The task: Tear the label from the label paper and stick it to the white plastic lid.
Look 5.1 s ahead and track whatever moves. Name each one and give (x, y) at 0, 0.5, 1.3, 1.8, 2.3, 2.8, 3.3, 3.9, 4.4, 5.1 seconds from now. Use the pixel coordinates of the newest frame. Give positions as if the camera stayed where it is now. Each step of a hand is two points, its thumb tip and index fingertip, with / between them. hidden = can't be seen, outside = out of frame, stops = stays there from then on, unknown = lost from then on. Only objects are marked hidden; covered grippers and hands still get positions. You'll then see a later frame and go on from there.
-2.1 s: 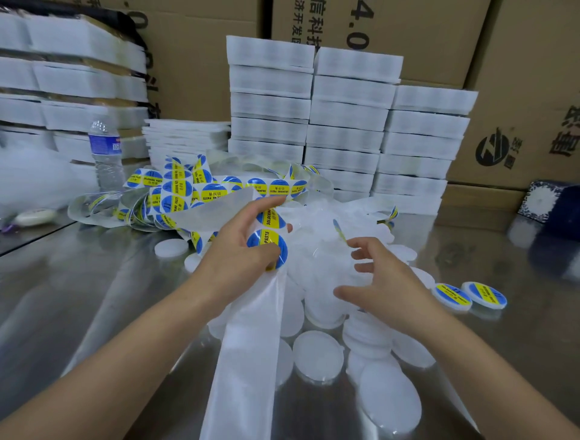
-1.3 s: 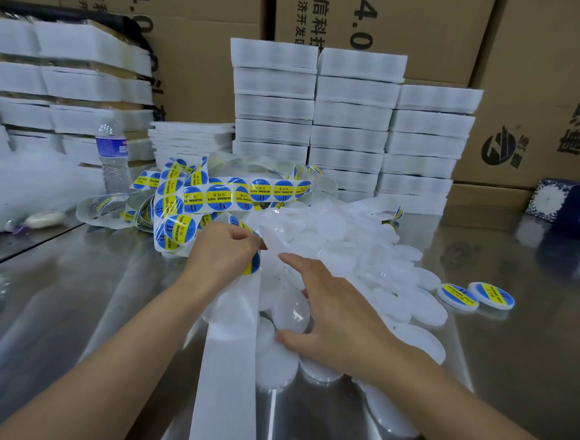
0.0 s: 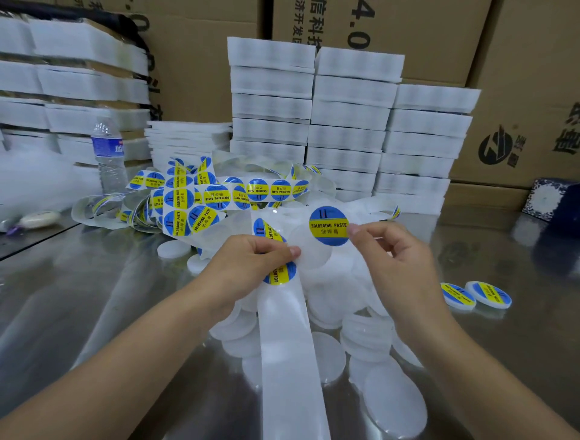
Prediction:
long label backing strip: (280, 290) (281, 289) (282, 288) (283, 291) (287, 297) (290, 316) (288, 319) (287, 319) (285, 311) (291, 297)
round blue and yellow label: (329, 226) (317, 245) (314, 244) (314, 248) (329, 253) (339, 264) (335, 271) (331, 271) (322, 269) (346, 253)
white plastic lid: (309, 247) (314, 243) (313, 242) (314, 246) (330, 251) (339, 263) (336, 270) (332, 270) (323, 269) (345, 253)
round blue and yellow label: (278, 269) (280, 268) (280, 267) (281, 270) (290, 275) (296, 296) (295, 298) (294, 298) (290, 290) (293, 277)
left hand: (301, 247)/(304, 257) (304, 242)/(308, 251) (303, 243)/(308, 252) (304, 244)/(307, 256) (317, 254)/(322, 261) (336, 297)/(333, 285) (331, 292)/(318, 299) (336, 292)/(321, 298) (327, 273)/(323, 282) (316, 255)/(325, 261)
right hand: (349, 224)/(347, 236) (353, 225)/(336, 241) (354, 226)/(334, 243) (371, 224)/(348, 251) (333, 239)/(323, 239) (308, 262)/(323, 270) (319, 247)/(330, 281) (335, 232)/(332, 280) (315, 257)/(322, 209) (319, 267)/(338, 210)

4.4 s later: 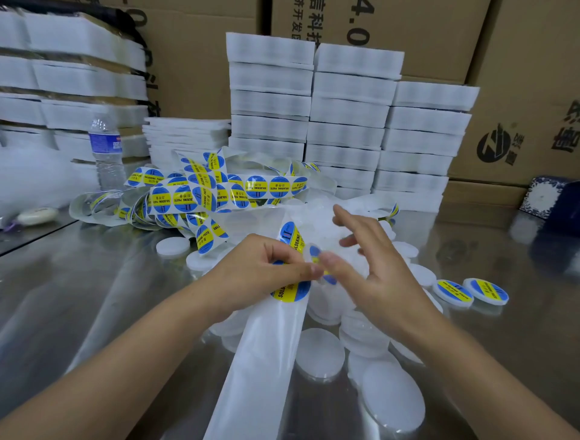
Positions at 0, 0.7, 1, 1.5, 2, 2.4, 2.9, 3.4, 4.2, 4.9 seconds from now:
long label backing strip: (285, 307) (290, 294) (290, 278) (290, 275) (291, 288) (290, 293) (291, 296) (292, 300) (263, 271) (277, 284)
round blue and yellow label: (323, 265) (345, 249) (436, 251) (454, 273) (480, 306) stops
white plastic lid: (323, 265) (345, 249) (436, 251) (453, 274) (480, 309) stops
round blue and yellow label: (290, 286) (292, 274) (283, 249) (283, 249) (292, 260) (295, 266) (294, 270) (294, 274) (349, 223) hidden
round blue and yellow label: hidden hidden hidden hidden hidden hidden hidden hidden (259, 246) (276, 260)
left hand: (327, 269)/(322, 279) (316, 252)/(325, 258) (296, 259)/(311, 223) (306, 260)/(297, 181) (299, 272)/(319, 215) (305, 272)/(330, 231) (303, 273)/(332, 243) (309, 288)/(338, 239) (256, 232)/(277, 215) (275, 244)/(297, 245)
right hand: (315, 253)/(322, 206) (318, 264)/(338, 207) (428, 261)/(446, 235) (459, 291)/(473, 288) (335, 243)/(332, 234) (316, 261)/(313, 252) (310, 269)/(311, 265) (315, 266)/(312, 261) (365, 226)/(364, 227) (360, 287)/(349, 235)

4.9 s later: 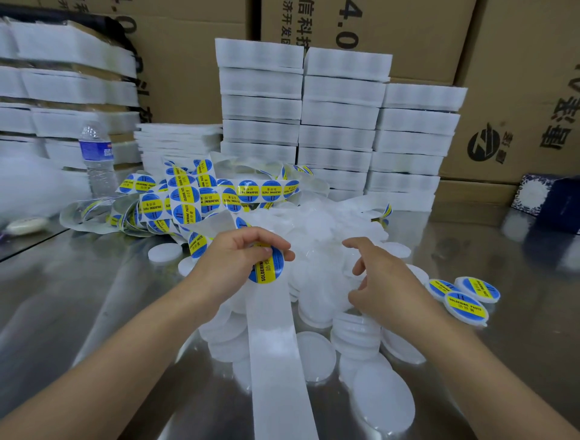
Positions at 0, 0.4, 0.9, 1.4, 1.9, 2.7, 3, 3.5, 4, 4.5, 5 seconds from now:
long label backing strip: (267, 289) (269, 291) (271, 294) (283, 301) (281, 296) (280, 296) (280, 295) (279, 293) (278, 292) (277, 292) (286, 310)
round blue and yellow label: hidden hidden (357, 198) (336, 204) (318, 237) (308, 245) (308, 244) (305, 244) (305, 243) (304, 242) (322, 260)
white plastic lid: hidden hidden (334, 255) (313, 255) (308, 248) (306, 245) (306, 244) (304, 244) (304, 243) (303, 241) (322, 258)
round blue and yellow label: (266, 265) (267, 267) (269, 272) (279, 280) (276, 275) (276, 274) (274, 273) (274, 273) (273, 271) (272, 270) (283, 289)
left hand: (265, 249)/(286, 249) (267, 252)/(290, 254) (268, 257)/(299, 261) (303, 261)/(304, 269) (299, 255)/(302, 263) (299, 252)/(303, 260) (298, 251)/(302, 259) (298, 250)/(301, 262) (297, 247)/(299, 259) (295, 246)/(297, 259) (306, 271)/(313, 277)
right hand: (351, 289)/(339, 237) (357, 281)/(337, 233) (348, 235)/(363, 202) (331, 244)/(340, 210) (352, 215)/(340, 237) (344, 221)/(329, 241) (342, 221)/(327, 242) (342, 221)/(327, 239) (347, 221)/(324, 240) (365, 213)/(342, 228) (300, 248)/(307, 245)

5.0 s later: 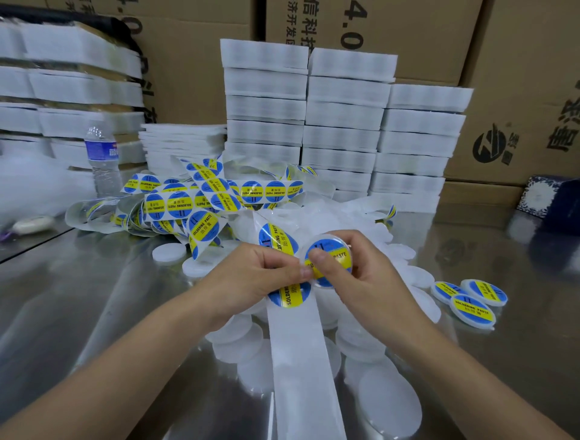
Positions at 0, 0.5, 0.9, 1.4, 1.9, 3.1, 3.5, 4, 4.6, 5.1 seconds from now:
long label backing strip: (292, 311) (294, 330) (292, 331) (293, 331) (295, 328) (297, 290) (291, 292) (280, 292) (278, 298) (283, 285)
round blue and yellow label: (328, 261) (331, 270) (330, 275) (329, 276) (332, 274) (418, 243) (434, 261) (469, 299) stops
white plastic lid: (328, 259) (331, 270) (330, 274) (329, 275) (332, 273) (417, 243) (433, 261) (469, 302) stops
round blue and yellow label: (289, 290) (293, 308) (293, 309) (293, 309) (294, 306) (286, 265) (287, 268) (293, 266) (291, 273) (280, 302)
left hand: (312, 272)/(319, 278) (318, 299)/(332, 293) (319, 297)/(323, 304) (327, 296)/(328, 302) (322, 291)/(324, 301) (304, 270)/(315, 252) (305, 282)/(298, 207) (301, 277)/(314, 244) (303, 278)/(315, 252) (277, 234)/(289, 207)
right hand: (306, 249)/(313, 245) (301, 270)/(319, 273) (312, 255)/(329, 282) (323, 243)/(326, 277) (339, 236)/(334, 278) (403, 252)/(426, 225) (454, 292)/(476, 295) (346, 237)/(344, 228) (309, 271)/(310, 269) (298, 296)/(299, 299)

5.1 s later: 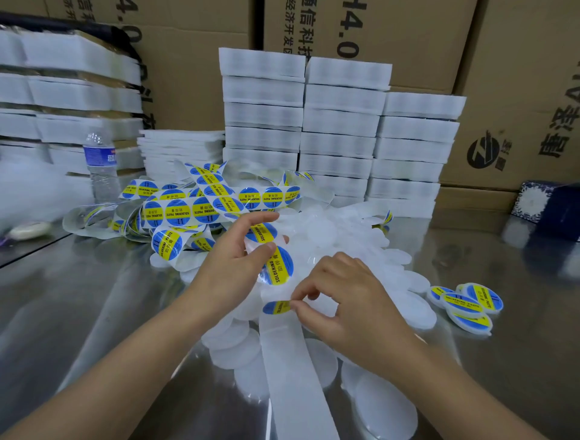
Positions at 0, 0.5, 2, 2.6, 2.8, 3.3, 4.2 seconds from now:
long label backing strip: (280, 290) (254, 283) (272, 297) (292, 311) (294, 303) (291, 296) (288, 294)
round blue and yellow label: (277, 308) (308, 257) (348, 209) (321, 196) (323, 194) (319, 249) (308, 249)
white plastic lid: hidden hidden (330, 272) (317, 271) (312, 259) (310, 252) (307, 249)
left hand: (274, 240)/(286, 214) (236, 248)/(255, 217) (260, 254)/(286, 248) (306, 271)/(307, 279) (301, 259)/(307, 269) (297, 252)/(303, 263) (296, 248)/(303, 255)
right hand: (295, 302)/(296, 304) (326, 264)/(330, 266) (319, 284)/(341, 215) (298, 296)/(314, 215) (318, 258)/(328, 220) (356, 228)/(339, 247) (349, 232)/(323, 251)

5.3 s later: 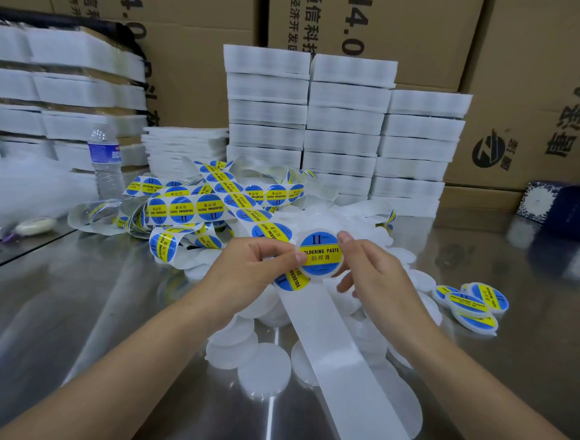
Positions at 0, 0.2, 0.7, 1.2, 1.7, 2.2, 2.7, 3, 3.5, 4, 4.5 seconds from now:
long label backing strip: (298, 296) (302, 298) (306, 330) (310, 341) (308, 340) (309, 337) (304, 312) (306, 300) (300, 308) stops
round blue and yellow label: (321, 253) (324, 251) (332, 271) (334, 273) (332, 275) (331, 273) (325, 263) (397, 239) (429, 267) (466, 299) (466, 299)
white plastic lid: (321, 253) (324, 250) (332, 270) (334, 272) (332, 275) (331, 273) (325, 263) (396, 239) (428, 268) (466, 302) (466, 302)
left hand: (311, 253)/(314, 254) (308, 254)/(315, 258) (328, 302)/(328, 300) (333, 303)/(322, 318) (332, 301)/(326, 311) (332, 294)/(329, 307) (312, 266)/(320, 279) (322, 263)/(325, 264) (304, 275)/(316, 231) (304, 274)/(315, 248) (304, 281)/(319, 266)
right hand: (340, 230)/(328, 260) (324, 252)/(327, 269) (304, 270)/(339, 282) (314, 260)/(344, 286) (329, 247)/(345, 284) (345, 242)/(351, 287) (296, 291)/(308, 230) (376, 243)/(389, 209) (448, 292)/(465, 297) (320, 263)/(313, 252) (311, 275)/(307, 268)

